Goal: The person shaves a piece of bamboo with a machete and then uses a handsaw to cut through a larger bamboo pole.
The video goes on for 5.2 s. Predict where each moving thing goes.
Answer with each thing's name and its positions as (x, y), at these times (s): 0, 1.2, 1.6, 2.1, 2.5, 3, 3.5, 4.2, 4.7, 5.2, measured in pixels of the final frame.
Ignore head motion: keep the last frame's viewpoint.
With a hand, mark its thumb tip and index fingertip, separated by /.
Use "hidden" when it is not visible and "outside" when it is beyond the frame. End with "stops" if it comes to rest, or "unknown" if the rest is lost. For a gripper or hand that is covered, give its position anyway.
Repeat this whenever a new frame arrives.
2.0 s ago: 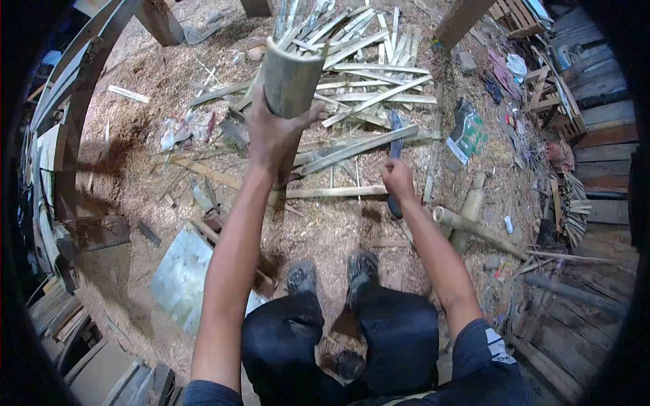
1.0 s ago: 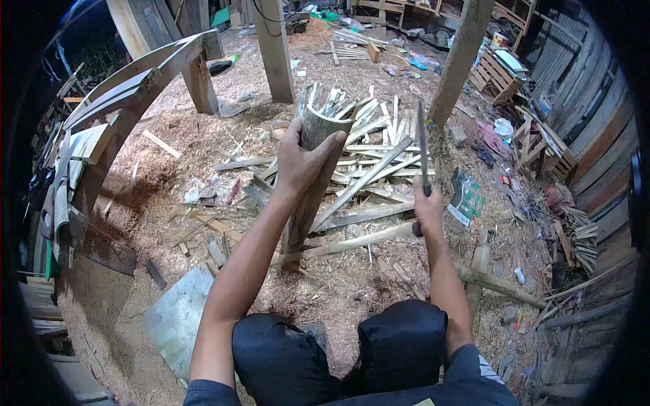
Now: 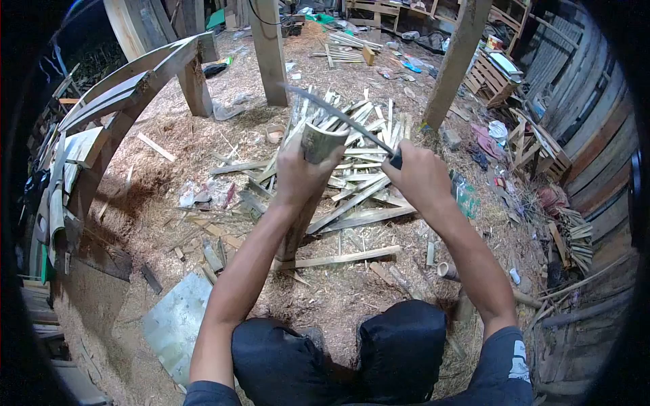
machete with black handle: (347, 121) (280, 90) (285, 96) (304, 97) (312, 106) (305, 93) (289, 80) (292, 90) (285, 102) (294, 96)
curved half section of bamboo: (308, 198) (275, 170) (271, 162) (284, 161) (292, 174) (289, 167) (283, 164) (289, 165) (290, 158) (290, 158)
left hand: (340, 151)/(322, 140) (267, 104)/(260, 109) (265, 104)/(260, 108) (283, 101)/(277, 105) (292, 114)/(291, 118) (288, 110)/(283, 114) (273, 102)/(277, 117) (276, 101)/(281, 113) outside (258, 74)/(245, 70)
right hand: (382, 168)/(402, 163) (274, 121)/(285, 127) (275, 126)/(283, 133) (289, 122)/(291, 123) (299, 136)/(302, 133) (297, 131)/(303, 128) (313, 116)/(319, 119) (317, 120)/(325, 122) (312, 138)/(321, 142) (316, 133)/(325, 140)

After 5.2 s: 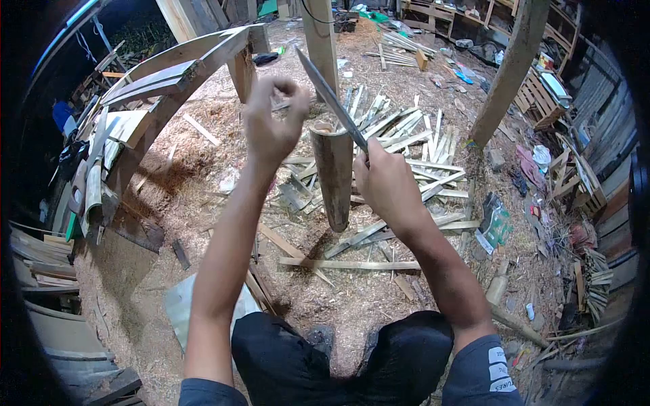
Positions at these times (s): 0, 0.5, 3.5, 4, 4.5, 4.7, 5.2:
machete with black handle: (341, 114) (363, 104) (361, 119) (362, 121) (363, 123) (369, 122) (363, 123)
left hand: (306, 92)/(293, 84) (307, 129)/(333, 136) (407, 47)/(405, 22) unknown
right hand: (359, 155)/(367, 161) (371, 148)/(375, 154) (375, 157)/(385, 161) unknown

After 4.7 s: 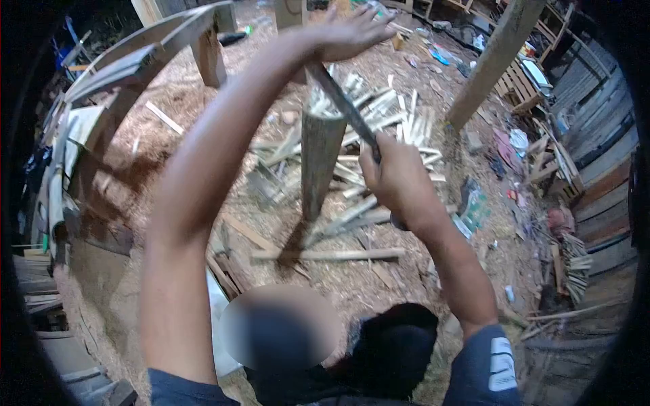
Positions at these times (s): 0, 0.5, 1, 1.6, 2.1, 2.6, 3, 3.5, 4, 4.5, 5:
machete with black handle: (347, 110) (341, 111) (343, 117) (343, 132) (343, 142) (339, 150) (329, 213) (322, 200) (323, 205) (325, 212) (343, 148)
curved half section of bamboo: (319, 164) (319, 164) (319, 164) (319, 164) (319, 164) (319, 164) (319, 164) (311, 155) (311, 165) (293, 169) (294, 175)
left hand: (393, 29)/(390, 10) (363, 41)/(375, 8) (363, 43)/(376, 9) unknown

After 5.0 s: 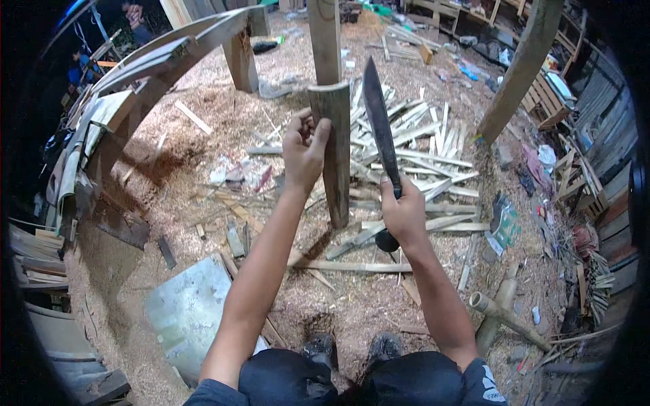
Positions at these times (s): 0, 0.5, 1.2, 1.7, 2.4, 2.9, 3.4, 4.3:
machete with black handle: (384, 142) (374, 97) (366, 95) (365, 93) (363, 98) (371, 103) (377, 112) (382, 104)
curved half section of bamboo: (335, 157) (346, 169) (345, 170) (346, 171) (344, 171) (349, 172) (349, 172) (356, 172)
left hand: (327, 120)/(323, 115) (345, 127)/(344, 124) (340, 126)/(340, 121) (343, 129)/(343, 126) (338, 129)/(340, 127) outside outside (356, 124)/(352, 111)
right hand: (383, 180)/(383, 187) (390, 151)/(391, 154) (382, 150)/(386, 158) (381, 146)/(384, 155) (383, 146)/(386, 154) (391, 152)/(399, 162) (401, 164)/(411, 170) (403, 161)/(410, 171)

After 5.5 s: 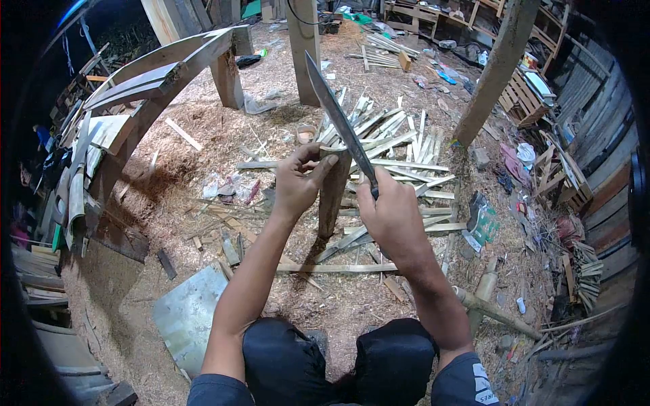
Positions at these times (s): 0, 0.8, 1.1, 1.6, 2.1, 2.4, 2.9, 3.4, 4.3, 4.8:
machete with black handle: (348, 135) (344, 135) (340, 138) (344, 179) (337, 175) (338, 181) (337, 216) (337, 215) (340, 131) (329, 143)
curved half section of bamboo: (331, 193) (328, 182) (328, 182) (328, 182) (328, 182) (328, 182) (328, 182) (330, 170) (322, 190) (319, 197)
left hand: (333, 158)/(329, 149) (219, 197)/(253, 31) (357, 45)/(365, 21) (349, 115)/(349, 93) (340, 113)/(340, 102) (336, 82)/(339, 78) (330, 156)/(331, 148) (331, 150)/(329, 146) (324, 159)/(318, 152) (324, 166)/(313, 164)
right hand: (364, 181)/(370, 188) (360, 179)/(367, 184) (356, 173)/(365, 177) (352, 199)/(358, 197) (348, 196)/(352, 192) (347, 204)/(354, 201) (344, 225)/(347, 225) (339, 225)/(342, 227) (351, 166)/(355, 172) (341, 180)/(349, 188)

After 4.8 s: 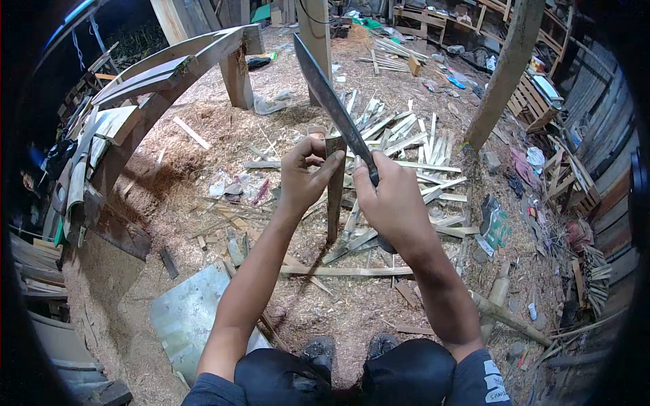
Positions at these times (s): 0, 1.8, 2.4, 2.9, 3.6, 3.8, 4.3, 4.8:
machete with black handle: (347, 127) (341, 120) (356, 98) (339, 108) (340, 116) (340, 116) (340, 114) (344, 117)
curved half section of bamboo: (334, 189) (340, 183) (340, 183) (335, 187) (332, 200) stops
left hand: (340, 155)/(329, 152) outside outside (328, 135)/(335, 130) (332, 151)/(339, 156) (333, 152)/(345, 154) (335, 147)/(345, 153) (335, 159)/(342, 158)
right hand: (360, 166)/(367, 176) (356, 162)/(365, 174) (375, 141)/(384, 151) (353, 154)/(364, 165) (345, 188)/(360, 145) (345, 186)/(360, 145) (345, 189)/(363, 149) (350, 191)/(362, 185)

